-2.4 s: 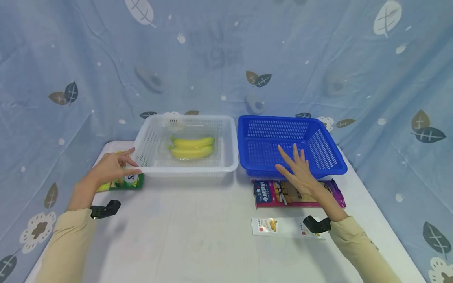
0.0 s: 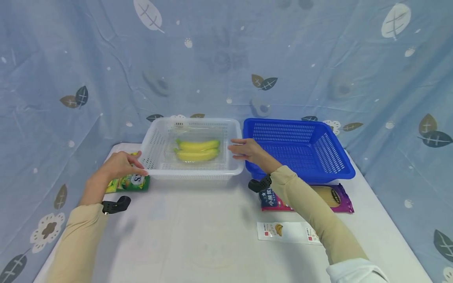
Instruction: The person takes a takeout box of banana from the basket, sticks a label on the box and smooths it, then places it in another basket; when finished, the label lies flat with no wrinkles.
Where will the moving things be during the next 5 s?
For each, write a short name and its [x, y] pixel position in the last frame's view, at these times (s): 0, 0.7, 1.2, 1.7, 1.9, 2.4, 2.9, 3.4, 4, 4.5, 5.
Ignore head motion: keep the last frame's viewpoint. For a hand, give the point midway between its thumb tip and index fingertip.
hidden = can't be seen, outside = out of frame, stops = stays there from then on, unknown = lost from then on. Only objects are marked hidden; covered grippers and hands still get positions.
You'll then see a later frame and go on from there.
right hand: [231, 144] [218, 147] [218, 146] [213, 147] [212, 149] [212, 147] [209, 148] [212, 150] [213, 152] [215, 153] [217, 156]

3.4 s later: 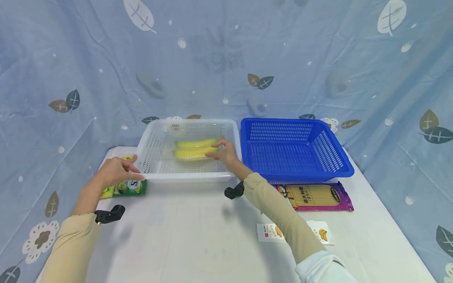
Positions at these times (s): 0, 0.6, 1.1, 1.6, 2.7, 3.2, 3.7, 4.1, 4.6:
clear plastic box of bananas: [195, 148] [194, 149] [195, 149] [197, 151] [201, 152] [200, 149] [202, 151] [203, 151] [204, 155]
right hand: [209, 151] [211, 154] [212, 155] [214, 157] [217, 158] [218, 155] [220, 157] [222, 160] [224, 165]

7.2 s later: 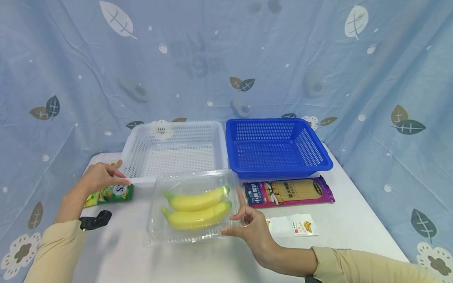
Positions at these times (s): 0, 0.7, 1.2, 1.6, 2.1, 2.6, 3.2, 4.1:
clear plastic box of bananas: [195, 208] [199, 212] [202, 215] [201, 214] [193, 215] [184, 216] [180, 218] [180, 218]
right hand: [228, 229] [228, 234] [232, 234] [230, 233] [220, 234] [210, 237] [206, 238] [217, 230]

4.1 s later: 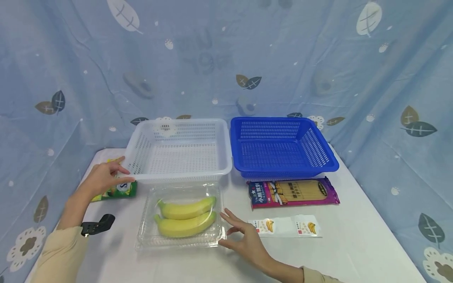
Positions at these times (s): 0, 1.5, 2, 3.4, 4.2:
left hand: [131, 179] [211, 204] [241, 219] [258, 230] [258, 230]
right hand: [221, 229] [268, 212] [276, 214] [277, 221] [274, 225]

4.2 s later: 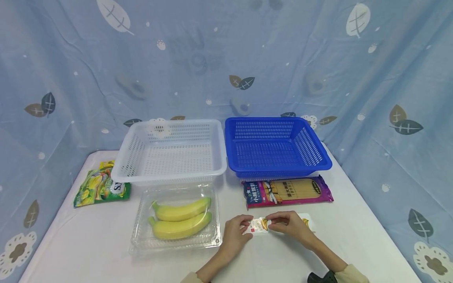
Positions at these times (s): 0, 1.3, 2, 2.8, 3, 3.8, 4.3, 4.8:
white banana label sticker: [260, 225] [266, 223] [278, 216] [273, 209] [272, 207] [255, 207] [239, 209] [223, 206]
left hand: [253, 229] [253, 229] [259, 225] [186, 224] [158, 225] [151, 235] [150, 237] [149, 241]
right hand: [269, 224] [276, 223] [287, 217] [281, 209] [281, 207] [263, 206] [249, 209] [233, 206]

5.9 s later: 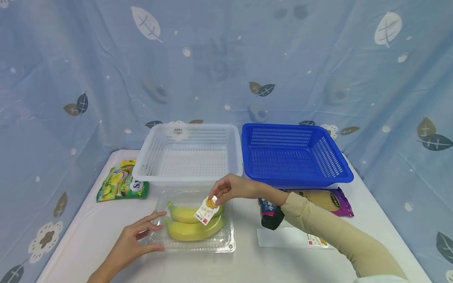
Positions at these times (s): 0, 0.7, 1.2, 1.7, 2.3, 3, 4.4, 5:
white banana label sticker: [207, 210] [199, 214] [198, 214] [198, 213] [198, 214] [197, 211] [197, 213] [201, 214]
right hand: [213, 204] [201, 208] [199, 210] [196, 205] [196, 207] [194, 226] [283, 185] [344, 173]

